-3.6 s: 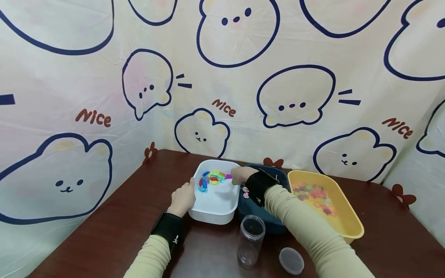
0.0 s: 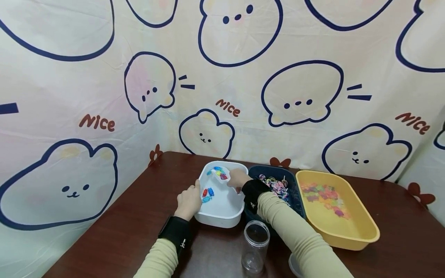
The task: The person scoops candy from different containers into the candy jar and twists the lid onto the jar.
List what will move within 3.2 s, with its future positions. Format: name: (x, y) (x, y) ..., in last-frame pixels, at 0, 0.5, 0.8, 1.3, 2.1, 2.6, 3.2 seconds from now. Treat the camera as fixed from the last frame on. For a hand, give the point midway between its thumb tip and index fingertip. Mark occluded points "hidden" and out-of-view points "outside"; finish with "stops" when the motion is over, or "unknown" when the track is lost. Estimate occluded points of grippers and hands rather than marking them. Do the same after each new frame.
white plastic scoop: (221, 175) (223, 170) (239, 179) (305, 228) (316, 245) (322, 242) (319, 242)
clear plastic jar: (255, 247) (255, 247) (255, 247) (255, 247) (280, 252) (283, 254) (283, 255)
scoopful of bright wrapped-shape candies: (220, 173) (221, 169) (237, 176) (299, 224) (310, 242) (312, 242) (281, 273)
left hand: (206, 189) (207, 189) (205, 190) (226, 195) (291, 243) (298, 248) (297, 249)
right hand: (237, 184) (240, 184) (262, 192) (337, 250) (355, 268) (369, 255) (366, 258)

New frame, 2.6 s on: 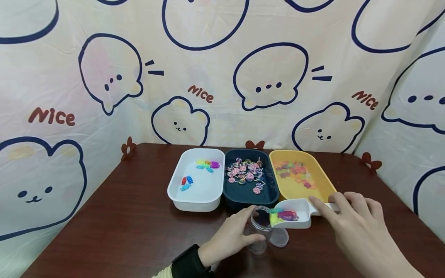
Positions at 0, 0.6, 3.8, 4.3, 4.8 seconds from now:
white plastic scoop: (292, 214) (289, 214) hidden (237, 169) (238, 166)
scoopful of bright wrapped-shape candies: (284, 215) (259, 245) stops
scoopful of swirl lollipops: (243, 171) (243, 171) (243, 171) (236, 163) (237, 162)
left hand: (272, 222) (271, 223) (232, 181) stops

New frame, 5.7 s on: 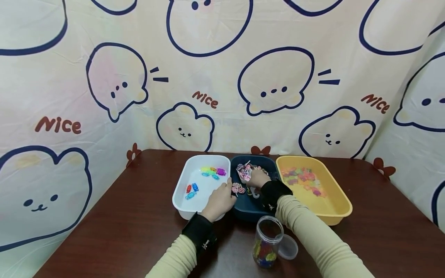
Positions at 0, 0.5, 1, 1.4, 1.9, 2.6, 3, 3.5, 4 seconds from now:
white plastic scoop: (245, 173) (246, 171) (249, 156) (262, 155) (287, 188) (299, 223) stops
scoopful of swirl lollipops: (244, 170) (245, 168) (247, 149) (256, 147) (278, 181) (291, 221) (292, 221) (282, 224) (266, 249)
left hand: (240, 188) (240, 188) (240, 187) (240, 187) (247, 189) (277, 225) (279, 227) stops
right hand: (257, 185) (261, 185) (263, 174) (280, 170) (314, 201) (334, 224) (335, 218) (335, 218) (336, 215)

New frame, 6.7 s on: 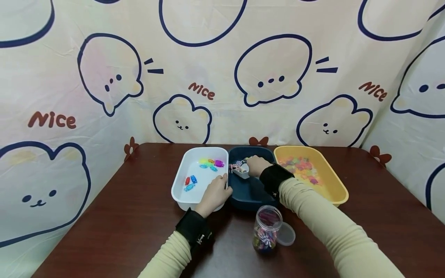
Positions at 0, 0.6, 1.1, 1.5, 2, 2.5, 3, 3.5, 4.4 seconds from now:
white plastic scoop: hidden (241, 165) (241, 165) (240, 164) (244, 162) (248, 156) (275, 187) (293, 211) (293, 205)
scoopful of swirl lollipops: hidden (239, 162) (239, 163) (239, 161) (243, 161) (245, 153) (269, 184) (290, 215) (285, 217)
left hand: (236, 181) (236, 182) (236, 182) (236, 182) (235, 181) (236, 181) (237, 182) (238, 185) (278, 217)

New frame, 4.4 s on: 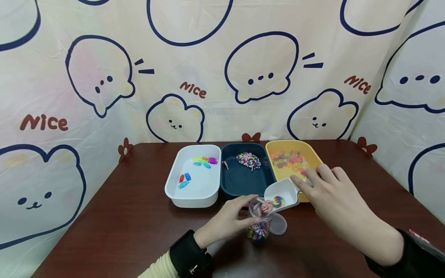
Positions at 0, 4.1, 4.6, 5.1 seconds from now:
white plastic scoop: (281, 195) hidden hidden (285, 169)
scoopful of swirl lollipops: (271, 205) (259, 225) stops
left hand: (267, 208) (282, 193) (282, 193) (260, 176)

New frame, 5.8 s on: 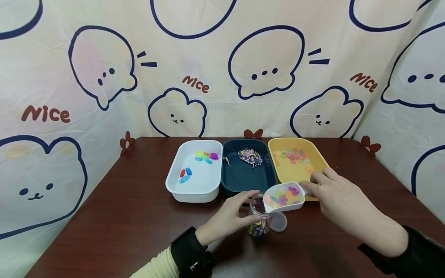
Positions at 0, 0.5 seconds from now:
scoopful of pastel gummy candies: (282, 198) (263, 206)

